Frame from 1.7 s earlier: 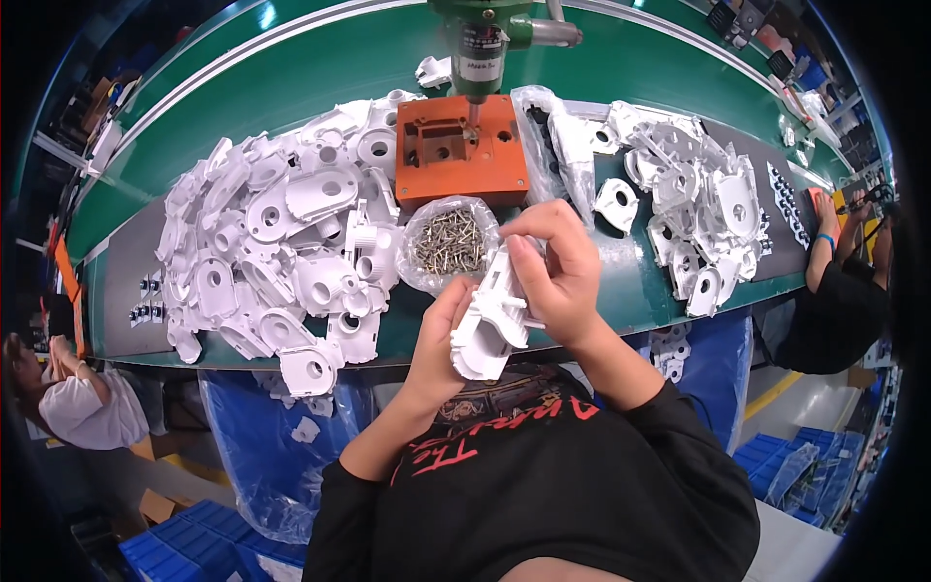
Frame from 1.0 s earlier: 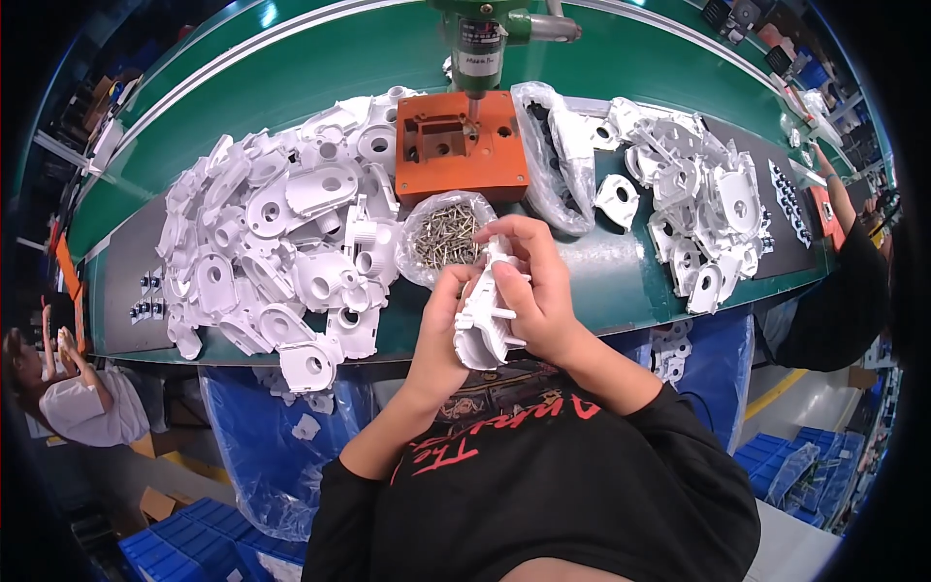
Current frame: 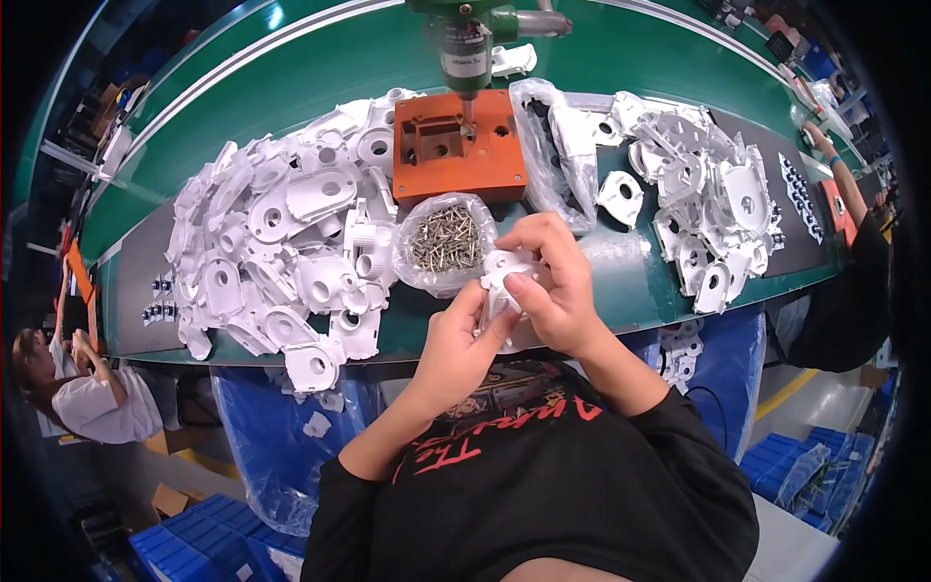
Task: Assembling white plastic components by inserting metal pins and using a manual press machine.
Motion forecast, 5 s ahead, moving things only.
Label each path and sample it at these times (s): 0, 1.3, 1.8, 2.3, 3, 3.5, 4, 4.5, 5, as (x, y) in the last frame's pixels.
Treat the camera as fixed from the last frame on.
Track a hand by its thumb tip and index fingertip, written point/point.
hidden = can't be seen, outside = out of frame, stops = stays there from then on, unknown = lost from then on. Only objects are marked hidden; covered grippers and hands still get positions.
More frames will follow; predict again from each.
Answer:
white plastic housing assembly: (506, 288) (510, 284) (507, 287) (509, 279) (432, 132) (445, 137) stops
left hand: (512, 309)/(506, 287) (513, 307)/(496, 305) (512, 310)/(493, 307) (497, 306)/(477, 304) (413, 145)/(417, 137) (434, 156)/(437, 149) (423, 177)/(434, 150) (428, 176)/(436, 153) (433, 175)/(437, 157)
right hand: (511, 282)/(504, 242) (524, 280)/(515, 238) (519, 282)/(512, 239) (558, 259)/(522, 232) (579, 249)/(573, 251) (573, 250)/(568, 254) (561, 164)/(557, 158) (561, 156)/(560, 150) (561, 161)/(550, 149)

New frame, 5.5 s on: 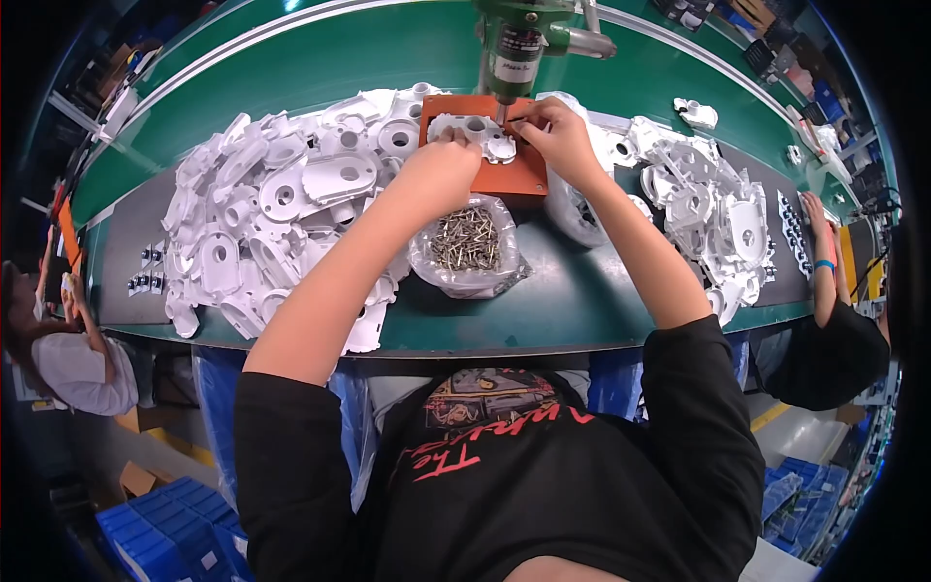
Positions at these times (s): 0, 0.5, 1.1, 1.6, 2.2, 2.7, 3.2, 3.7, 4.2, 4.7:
right hand: (522, 124)/(521, 119) (504, 134)/(506, 126) (509, 167)/(504, 154) (481, 228)/(473, 216) (474, 229)/(474, 216) (477, 232)/(478, 215) (476, 220)/(482, 206) (482, 225)/(481, 212) (488, 212)/(480, 202) (485, 221)/(466, 215)

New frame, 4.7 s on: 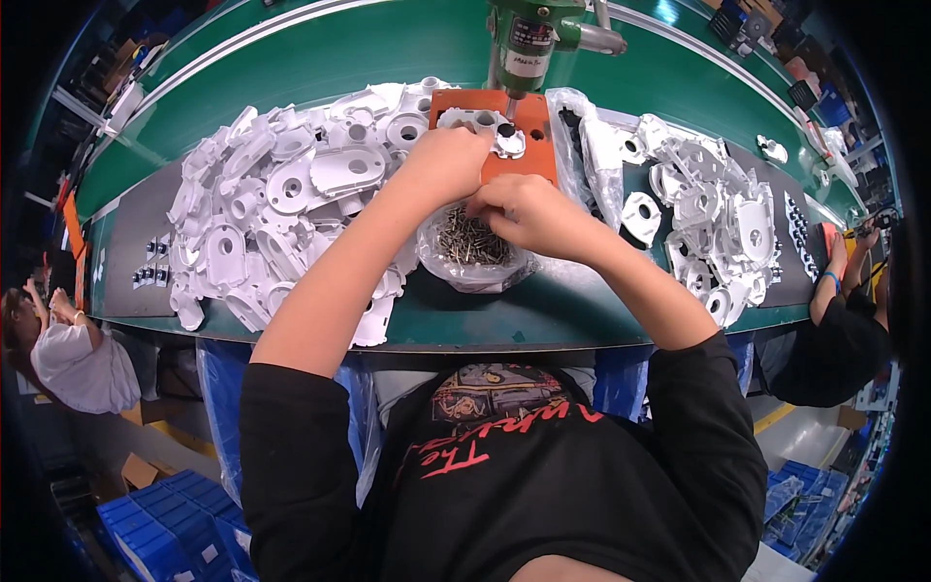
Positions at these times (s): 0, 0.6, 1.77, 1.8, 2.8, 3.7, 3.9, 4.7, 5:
small metal pin: (471, 212) (479, 203) (490, 179) (490, 179) (512, 139) (514, 123) stops
left hand: (465, 160)/(477, 141) (472, 172)/(471, 149) (479, 174)/(473, 148) (479, 174)/(473, 148) (465, 160)/(473, 145) stops
right hand: (493, 215)/(474, 208) (493, 208)/(484, 198) (500, 184)/(494, 173) (500, 184)/(494, 172) (518, 141)/(518, 137) (512, 117)/(516, 115) (511, 118)/(515, 116) (515, 125)/(517, 120) (524, 131)/(513, 125)

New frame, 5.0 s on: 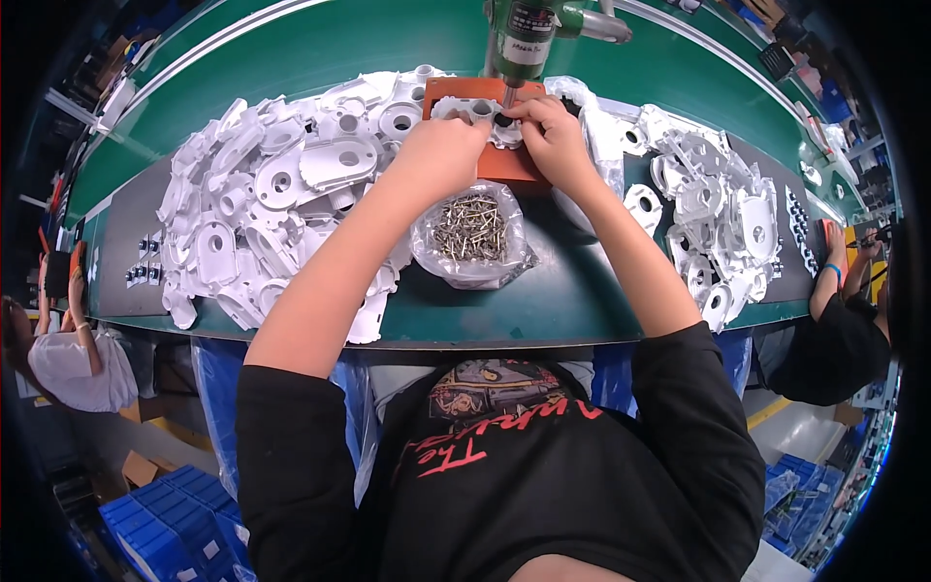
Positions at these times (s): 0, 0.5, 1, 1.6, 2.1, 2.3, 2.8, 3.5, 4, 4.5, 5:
white plastic housing assembly: (476, 118) (479, 120) (463, 109) (498, 106) (508, 106) (500, 112) (450, 60) outside stops
oblong white plastic housing: (337, 162) (337, 162) (337, 162) (337, 162) (337, 162) (337, 162) (336, 163) (333, 164) (346, 135) (457, 257) (469, 268)
white plastic cover with round hole: (643, 208) (643, 208) (643, 208) (643, 208) (643, 208) (643, 208) (643, 208) (630, 209) (640, 201) (497, 268) (500, 277)
metal press lever: (607, 7) (607, 7) (607, 7) outside (710, 43) outside outside stops
left hand: (460, 150)/(467, 139) (462, 153)/(470, 138) (461, 152)/(467, 135) (453, 161)/(458, 132) (466, 155)/(465, 135) (483, 130)/(468, 109) (443, 71)/(426, 50) (330, 186)/(331, 149) (323, 131)/(335, 117) (499, 287)/(489, 221) (493, 274)/(473, 225)
right hand: (522, 120)/(511, 114) (531, 141)/(515, 128) outside unknown

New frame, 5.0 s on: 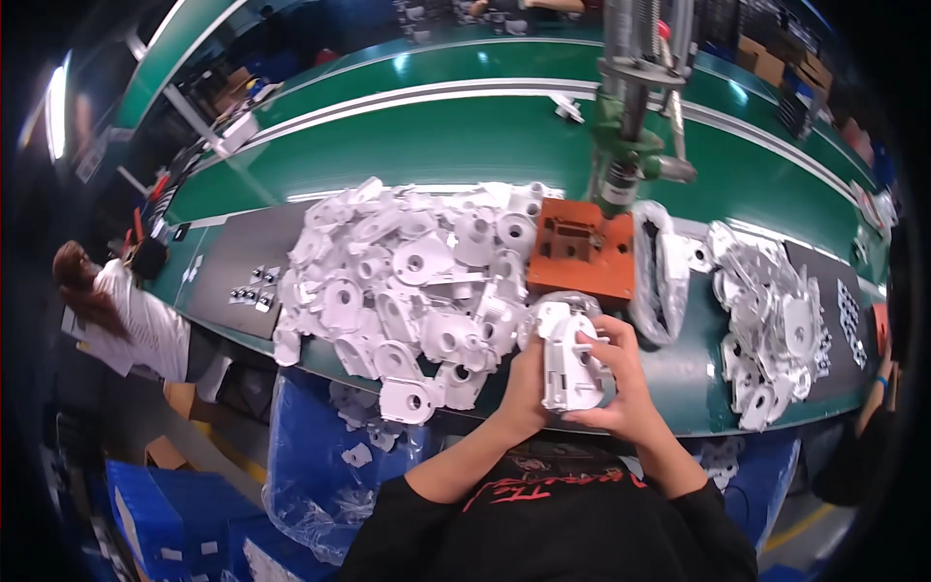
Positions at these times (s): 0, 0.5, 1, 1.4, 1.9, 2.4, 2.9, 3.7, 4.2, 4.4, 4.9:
oblong white plastic housing: (559, 354) (561, 348) (558, 335) (583, 319) (594, 321) (580, 256) (575, 236) stops
white plastic cover with round hole: (580, 362) (580, 352) (579, 341) (600, 333) (605, 334) (578, 260) (577, 242) stops
small black round cap: hidden hidden hidden hidden hidden hidden hidden (605, 236) (593, 238) (585, 238) (585, 238)
left hand: (574, 362)/(564, 324) (586, 367)/(567, 317) (570, 355)/(546, 304) (559, 331)/(570, 340) (562, 332)/(575, 344) (556, 273)/(551, 268) (561, 251)/(557, 246) (556, 256)/(563, 249) (556, 251)/(567, 241) stops
right hand: (560, 423)/(577, 339) (559, 415)/(581, 331) (569, 376)/(582, 318) (573, 360)/(599, 303) (581, 358)/(608, 304) (652, 301)/(654, 285) (651, 307)/(644, 301) (612, 237)/(614, 228) (599, 255)/(596, 240) (587, 285)/(585, 274) (577, 306)/(574, 299)

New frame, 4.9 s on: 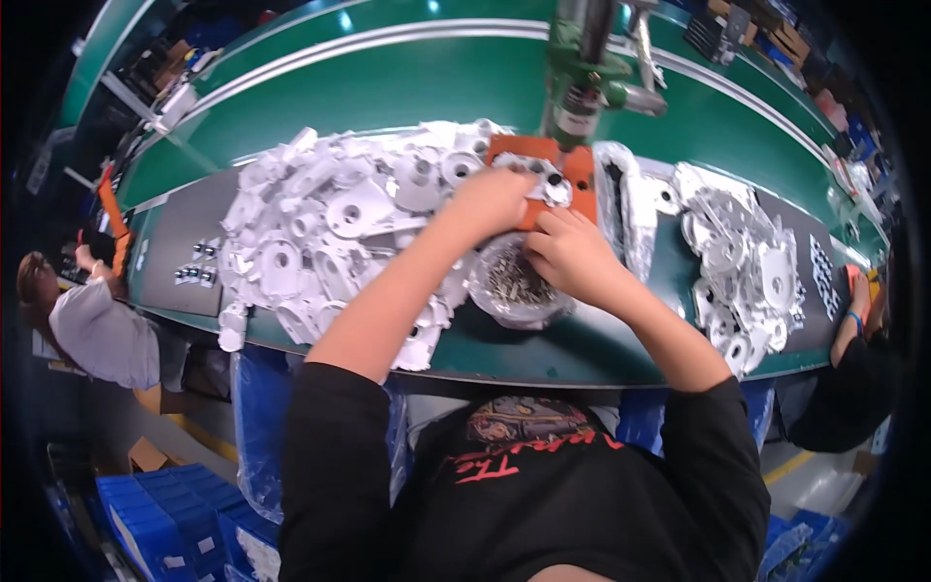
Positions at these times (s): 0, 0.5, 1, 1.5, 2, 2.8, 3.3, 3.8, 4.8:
oblong white plastic housing: (527, 176) (530, 175) (529, 175) (529, 176) (528, 176) (513, 175) (501, 179) (505, 179) (377, 84)
white plastic cover with round hole: (534, 183) (536, 183) (534, 183) (534, 184) (533, 183) (519, 181) (507, 185) (510, 186) (378, 89)
metal press lever: (644, 48) (644, 48) (644, 48) (644, 48) (644, 48) (625, 41) (645, 151) (631, 46) (629, 49)
small metal pin: hidden (583, 187) (556, 173) (556, 174) (554, 175) (542, 177) hidden hidden hidden
left hand: (514, 196)/(527, 184) (513, 197)/(526, 189) (512, 198)/(521, 189) (513, 197)/(521, 189) (512, 200)/(521, 189) (504, 198)/(513, 190) (485, 203)/(500, 191) (494, 189)/(490, 165) (425, 182)/(414, 155)
right hand: (537, 253)/(533, 246) (588, 185)/(591, 172) (558, 173)/(563, 169) (561, 175)/(564, 173) (559, 181)/(561, 175) outside (612, 410)/(635, 358) outside (731, 190)/(730, 182)

